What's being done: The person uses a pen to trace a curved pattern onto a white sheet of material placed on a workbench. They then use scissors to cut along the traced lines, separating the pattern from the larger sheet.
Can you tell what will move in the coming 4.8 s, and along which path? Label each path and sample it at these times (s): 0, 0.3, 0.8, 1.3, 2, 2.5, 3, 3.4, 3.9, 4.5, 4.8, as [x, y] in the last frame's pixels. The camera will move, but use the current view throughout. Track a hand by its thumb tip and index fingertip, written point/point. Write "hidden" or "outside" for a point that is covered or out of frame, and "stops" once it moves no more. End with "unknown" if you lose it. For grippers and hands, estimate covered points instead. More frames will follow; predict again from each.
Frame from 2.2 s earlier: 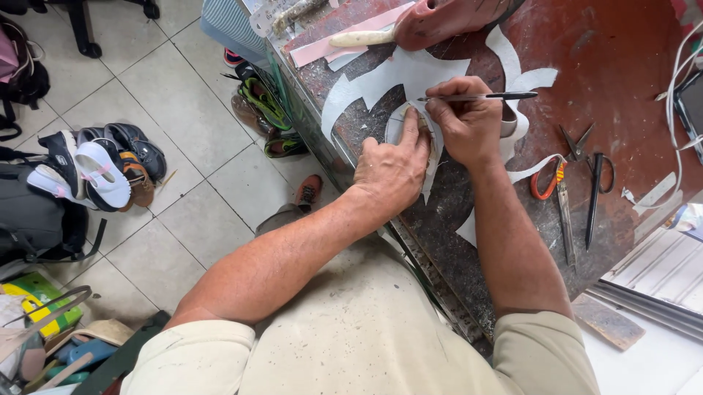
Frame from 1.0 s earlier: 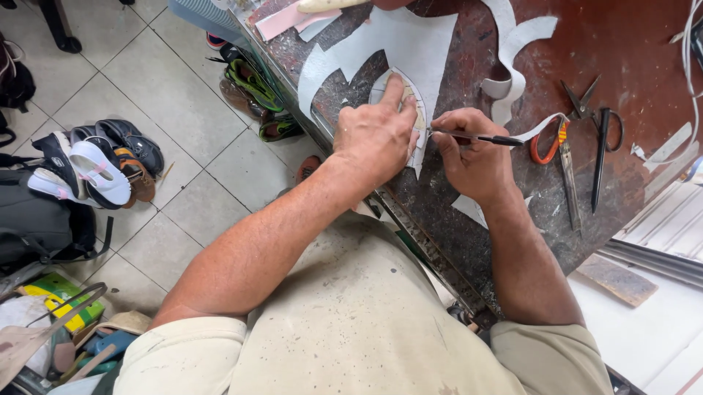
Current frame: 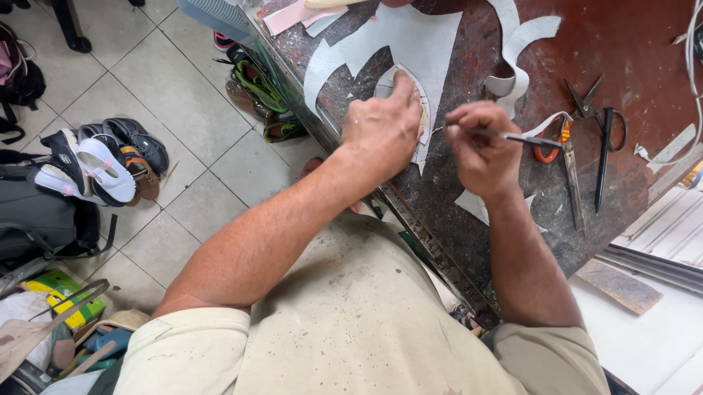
clear ballpoint pen with black cap: [503, 136] [473, 72] [453, 53] [448, 40] [431, 56] [514, 101] [456, 137] [447, 132] [430, 104] [430, 99] [435, 107]
curved yellowish pattern template: [421, 105] [420, 103] [414, 95] [414, 93] [412, 106] [406, 99] [420, 120] [419, 111] [410, 91] [417, 99] [420, 103]
left hand: [418, 127]/[411, 93] [411, 133]/[408, 100] [406, 130]/[412, 102] [407, 133]/[419, 96] [405, 136]/[427, 92] [424, 106]/[408, 103] [411, 85]/[415, 92] [413, 73]/[409, 87] [439, 44]/[435, 55] [446, 54]/[449, 55] [452, 51]/[456, 52]
right hand: [454, 126]/[462, 127] [430, 73]/[432, 67] [415, 63]/[417, 58] [409, 57]/[411, 52] [397, 75]/[396, 70] [461, 101]/[469, 96] [420, 132]/[424, 135] [416, 127]/[417, 125] [399, 88]/[400, 95] [391, 82]/[393, 88] [403, 96]/[402, 101]

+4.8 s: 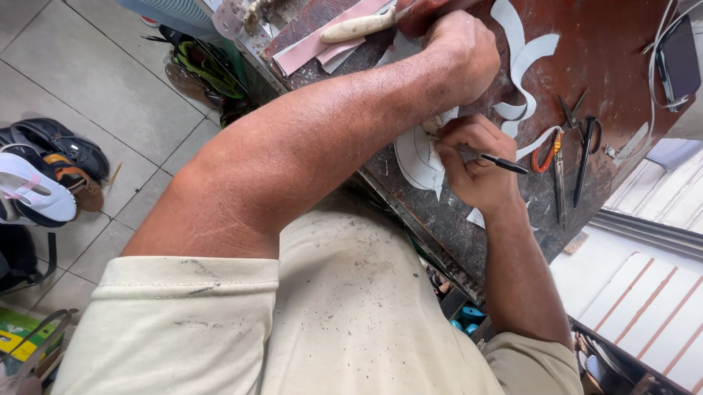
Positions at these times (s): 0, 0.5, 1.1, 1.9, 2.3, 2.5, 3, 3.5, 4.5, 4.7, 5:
clear ballpoint pen with black cap: [480, 155] [487, 178] [496, 182] [511, 172] [508, 118] [495, 92] [486, 72] [533, 171] [502, 197] stops
curved yellowish pattern template: [435, 123] [436, 135] [437, 166] [445, 142] [449, 133] [448, 135] [447, 132] [447, 132] [451, 129] stops
left hand: [472, 75]/[470, 71] [465, 89]/[466, 88] [442, 125]/[438, 117] [445, 139]/[431, 123] [452, 149]/[441, 128] [454, 147]/[442, 125] [454, 150]/[439, 137] [450, 146]/[434, 133] [445, 128]/[440, 122] stops
right hand: [444, 140]/[444, 147] [445, 169]/[450, 177] [457, 175]/[461, 183] [473, 173]/[480, 174] [471, 124]/[479, 124] [457, 102]/[466, 98] [443, 86]/[454, 82] [486, 164]/[499, 170] [463, 174]/[471, 186] stops

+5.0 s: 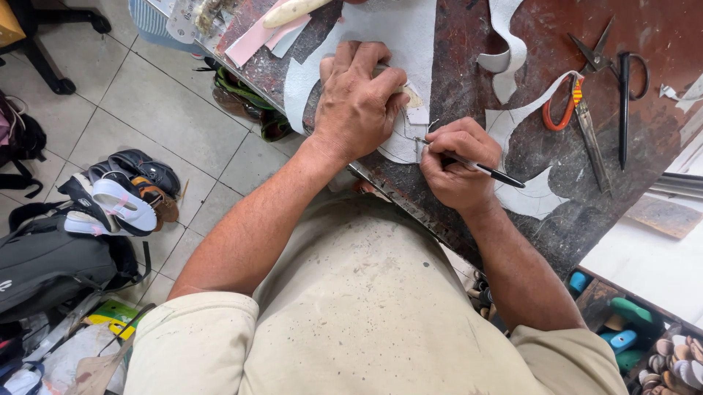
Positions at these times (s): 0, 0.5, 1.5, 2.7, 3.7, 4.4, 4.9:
clear ballpoint pen with black cap: [470, 163] [506, 151] [583, 254] [570, 132] [648, 219] [603, 242] [592, 239]
curved yellowish pattern template: [412, 95] [411, 98] [403, 132] [475, 160] [473, 153] [465, 148] [465, 149]
left hand: [406, 94]/[396, 87] [403, 89]/[403, 78] [418, 140]/[428, 140] [479, 165]/[492, 136] [480, 169]/[497, 149] stops
right hand: [425, 141]/[433, 153] [450, 138]/[461, 142] [578, 227]/[590, 229] [529, 117]/[539, 120] [597, 193]/[614, 205] [583, 212]/[591, 218] [579, 210]/[587, 215]

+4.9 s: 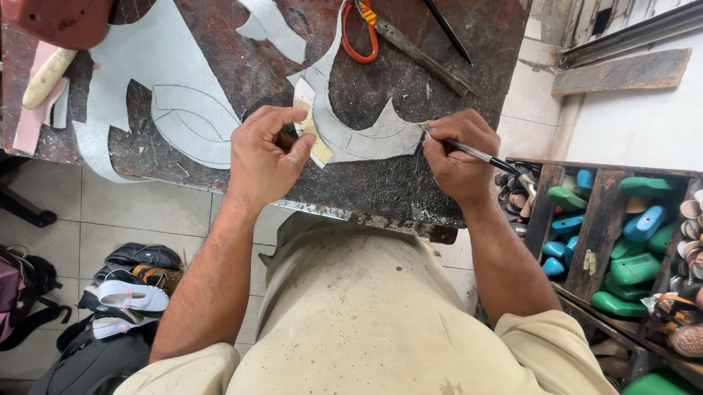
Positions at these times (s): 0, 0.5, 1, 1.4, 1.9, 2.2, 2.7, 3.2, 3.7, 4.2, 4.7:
clear ballpoint pen with black cap: [470, 150] [477, 151] [488, 142] [465, 120] outside outside stops
curved yellowish pattern template: [306, 123] [308, 122] [309, 119] [315, 180] [276, 141] [251, 77] [261, 90] stops
black pen: [448, 31] [448, 31] [448, 31] [448, 31] [448, 31] [448, 31] outside outside [327, 5] stops
scissors with orange and black handles: [360, 29] [360, 29] [360, 29] [360, 29] [360, 29] [360, 29] [360, 29] [360, 29] [360, 29] outside outside
left hand: [307, 137]/[303, 117] [306, 136]/[304, 115] [304, 133]/[301, 111] [299, 194]/[289, 185] [257, 167]/[235, 142] [247, 95]/[191, 55] [138, 176]/[109, 169] [163, 193]/[140, 186] [149, 218]/[127, 211] [154, 210]/[136, 201] [170, 218]/[155, 208]
right hand: [428, 131]/[434, 133] [431, 130]/[436, 135] [441, 121]/[448, 128] [415, 177]/[416, 155] [301, 60]/[304, 17] [278, 9]/outside [403, 63]/[424, 36] [423, 4]/outside outside [399, 9]/outside outside

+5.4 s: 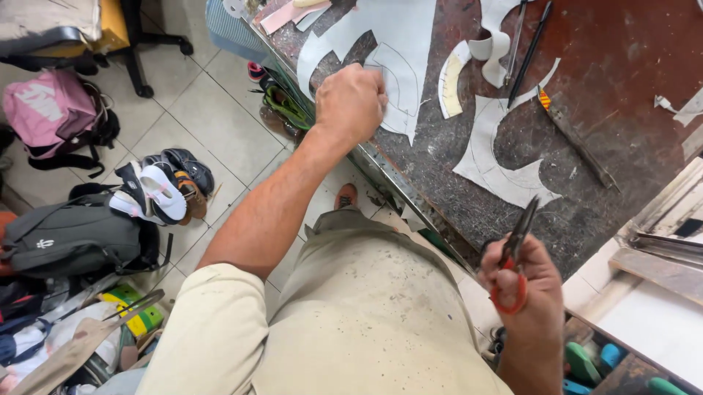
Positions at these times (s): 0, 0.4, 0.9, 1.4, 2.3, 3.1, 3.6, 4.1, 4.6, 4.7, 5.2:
large white sheet of material: [393, 39] [396, 90] [395, 99] [386, 105] [397, 107] [391, 110] [391, 114] [388, 117] [380, 122] stops
scissors with orange and black handles: [514, 247] [477, 291] [410, 261] [362, 221] [379, 217] [379, 213] [378, 213] [376, 219] [372, 214] [371, 209] [368, 205]
left hand: [381, 93]/[381, 99] [381, 136]/[380, 135] [372, 172]/[358, 159] [372, 183]/[377, 169] [383, 194]/[386, 177] [376, 195]/[382, 178] [374, 197]/[382, 177] [375, 194]/[379, 175] [356, 190]/[374, 171] [352, 191]/[376, 173] [347, 191]/[372, 172]
right hand: [497, 276]/[502, 252] [479, 316]/[449, 284] [403, 271]/[396, 247] [349, 231]/[352, 215] [361, 225]/[358, 228] [361, 219]/[358, 228] [359, 221]/[357, 228] [352, 225]/[356, 232] [356, 233]/[359, 228] [356, 234]/[359, 227] [356, 226]/[356, 225]

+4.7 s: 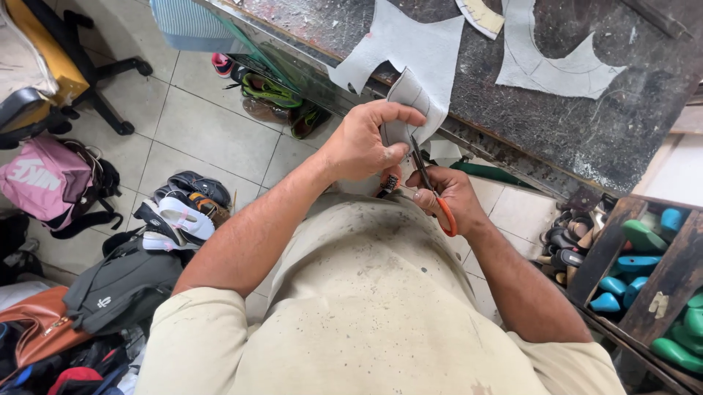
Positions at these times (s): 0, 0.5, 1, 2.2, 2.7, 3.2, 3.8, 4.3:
scissors with orange and black handles: [420, 165] [417, 161] [418, 162] [415, 161] [418, 157] [422, 164] [429, 179] [427, 183]
left hand: [406, 153]/[425, 123] [400, 154]/[423, 124] [401, 155]/[423, 122] [406, 157]/[426, 115] [407, 148]/[420, 99] [409, 139]/[422, 95] [409, 134]/[422, 89] [407, 139]/[418, 89]
right hand: [413, 196]/[411, 188] [411, 188]/[409, 186] [412, 195]/[411, 189] [403, 180]/[408, 183] [403, 178]/[412, 184] [404, 175]/[412, 179] [408, 173]/[412, 171] [402, 178]/[409, 174]

